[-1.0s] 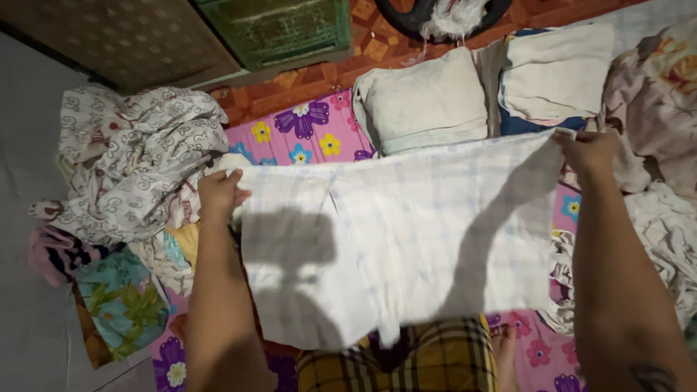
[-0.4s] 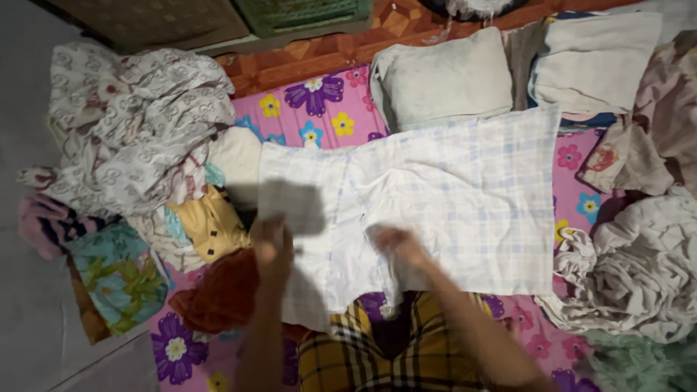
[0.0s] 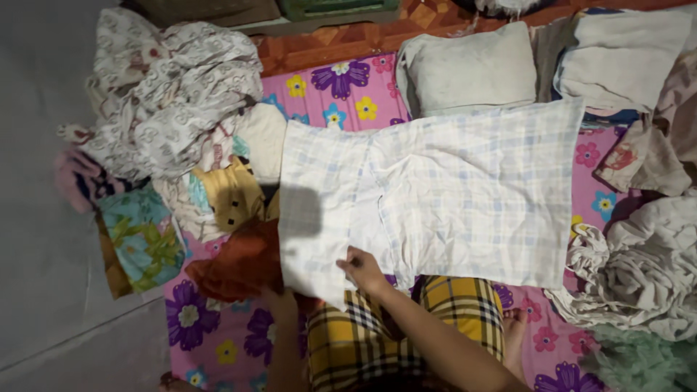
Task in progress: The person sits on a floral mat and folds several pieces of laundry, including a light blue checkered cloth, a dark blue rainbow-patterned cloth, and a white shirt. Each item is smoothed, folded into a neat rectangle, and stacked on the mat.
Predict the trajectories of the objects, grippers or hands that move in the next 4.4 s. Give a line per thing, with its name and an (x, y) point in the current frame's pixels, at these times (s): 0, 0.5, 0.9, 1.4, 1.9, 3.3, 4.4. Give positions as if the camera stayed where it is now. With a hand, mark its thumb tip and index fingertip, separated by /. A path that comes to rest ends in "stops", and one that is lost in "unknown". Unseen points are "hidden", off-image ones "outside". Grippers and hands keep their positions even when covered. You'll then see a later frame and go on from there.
left hand: (286, 280)/(271, 275) (348, 271)/(316, 242) (337, 234)/(302, 231) (298, 278)/(290, 266) (305, 287)/(303, 281) (378, 147)/(375, 133) (360, 273)/(349, 251)
right hand: (338, 262)/(350, 268) (359, 230)/(341, 234) (374, 217)/(357, 220) (392, 230)/(394, 226) (369, 259)/(385, 247) (401, 269)/(404, 257) (415, 239)/(415, 236)

